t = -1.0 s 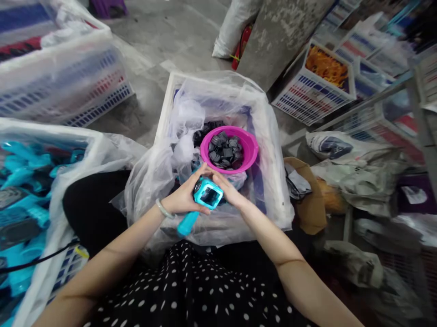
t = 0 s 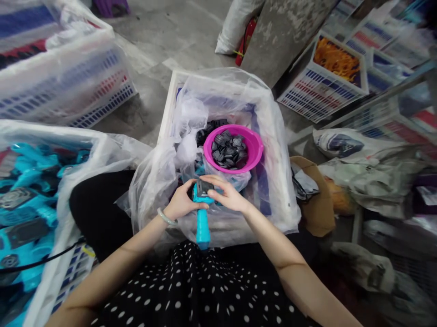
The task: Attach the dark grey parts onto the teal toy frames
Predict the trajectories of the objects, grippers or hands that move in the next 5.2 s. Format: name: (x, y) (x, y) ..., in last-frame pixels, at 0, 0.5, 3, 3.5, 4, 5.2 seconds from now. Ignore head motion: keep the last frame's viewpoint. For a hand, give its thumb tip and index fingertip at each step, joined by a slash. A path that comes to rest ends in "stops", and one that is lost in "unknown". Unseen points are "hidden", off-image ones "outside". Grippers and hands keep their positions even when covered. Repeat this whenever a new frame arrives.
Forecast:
teal toy frame: (202, 211) (198, 219) (177, 208) (175, 180) (184, 185) (279, 251)
dark grey plastic cover: (206, 188) (205, 198) (196, 191) (196, 171) (204, 173) (299, 248)
left hand: (210, 207)/(202, 184) (207, 217)/(196, 176) unknown
right hand: (204, 194)/(198, 181) (202, 216)/(199, 187) (180, 209)/(187, 171) (177, 186)/(187, 151) (183, 185)/(194, 160) (286, 274)/(301, 210)

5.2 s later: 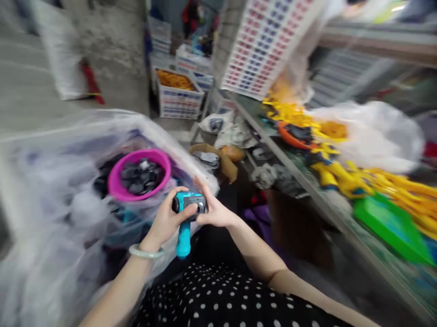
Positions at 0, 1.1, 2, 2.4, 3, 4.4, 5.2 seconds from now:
teal toy frame: (186, 217) (221, 222) (136, 266) (132, 271) (121, 286) hidden hidden
teal toy frame: hidden hidden hidden hidden hidden (137, 228) (79, 241)
dark grey plastic cover: (195, 204) (221, 199) (124, 245) (120, 248) (119, 255) hidden hidden
left hand: (196, 205)/(189, 193) (219, 193)/(228, 195) (116, 230)/(126, 229) (111, 232)/(121, 234) (110, 240)/(120, 239) (28, 285)/(9, 284) (97, 244)/outside
right hand: (190, 226)/(186, 182) (397, 185)/(388, 197) (130, 235)/(118, 240) (140, 237)/(120, 247) (118, 252)/(117, 236) (144, 222)/(143, 222) (112, 225)/(119, 220)

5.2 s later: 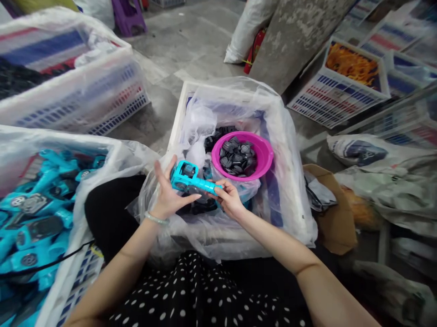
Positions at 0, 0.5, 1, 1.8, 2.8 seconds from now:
teal toy frame: (193, 181) (185, 174) (177, 169) (215, 236) (209, 242)

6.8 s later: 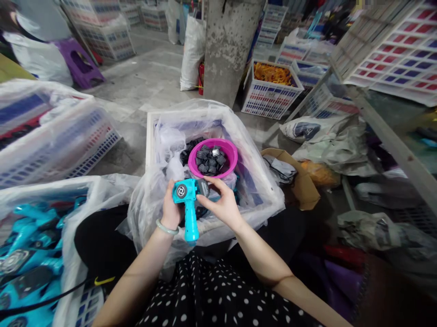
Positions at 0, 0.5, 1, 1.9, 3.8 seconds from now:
teal toy frame: (188, 204) (182, 211) (186, 203) (185, 212) hidden
dark grey plastic cover: (203, 189) (194, 193) (188, 207) hidden hidden
left hand: (174, 179)/(184, 182) (174, 184)/(185, 185) (183, 210)/(180, 182) (163, 193)/(175, 188) (138, 207)/(134, 201)
right hand: (197, 198)/(202, 176) (193, 210)/(192, 190) (186, 225)/(190, 177) (179, 200)/(183, 192) (189, 202)/(192, 202)

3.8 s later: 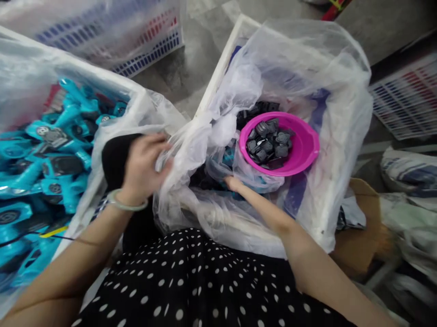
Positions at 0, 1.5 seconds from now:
left hand: (170, 162)/(168, 151) (228, 167)/(225, 174)
right hand: (221, 180)/(223, 181) (260, 154)/(267, 148)

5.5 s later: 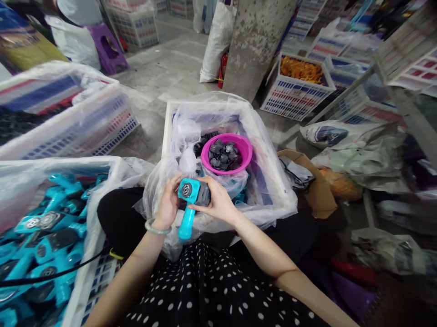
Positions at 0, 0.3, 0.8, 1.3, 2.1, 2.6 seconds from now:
dark grey plastic cover: (203, 193) (196, 195) (194, 195) (196, 190) hidden hidden
left hand: (175, 180)/(185, 173) (196, 194)/(190, 175) (187, 196)/(187, 178) (168, 178)/(182, 176) unknown
right hand: (188, 207)/(194, 182) (187, 212)/(187, 182) (193, 213)/(195, 174) (185, 204)/(190, 181) unknown

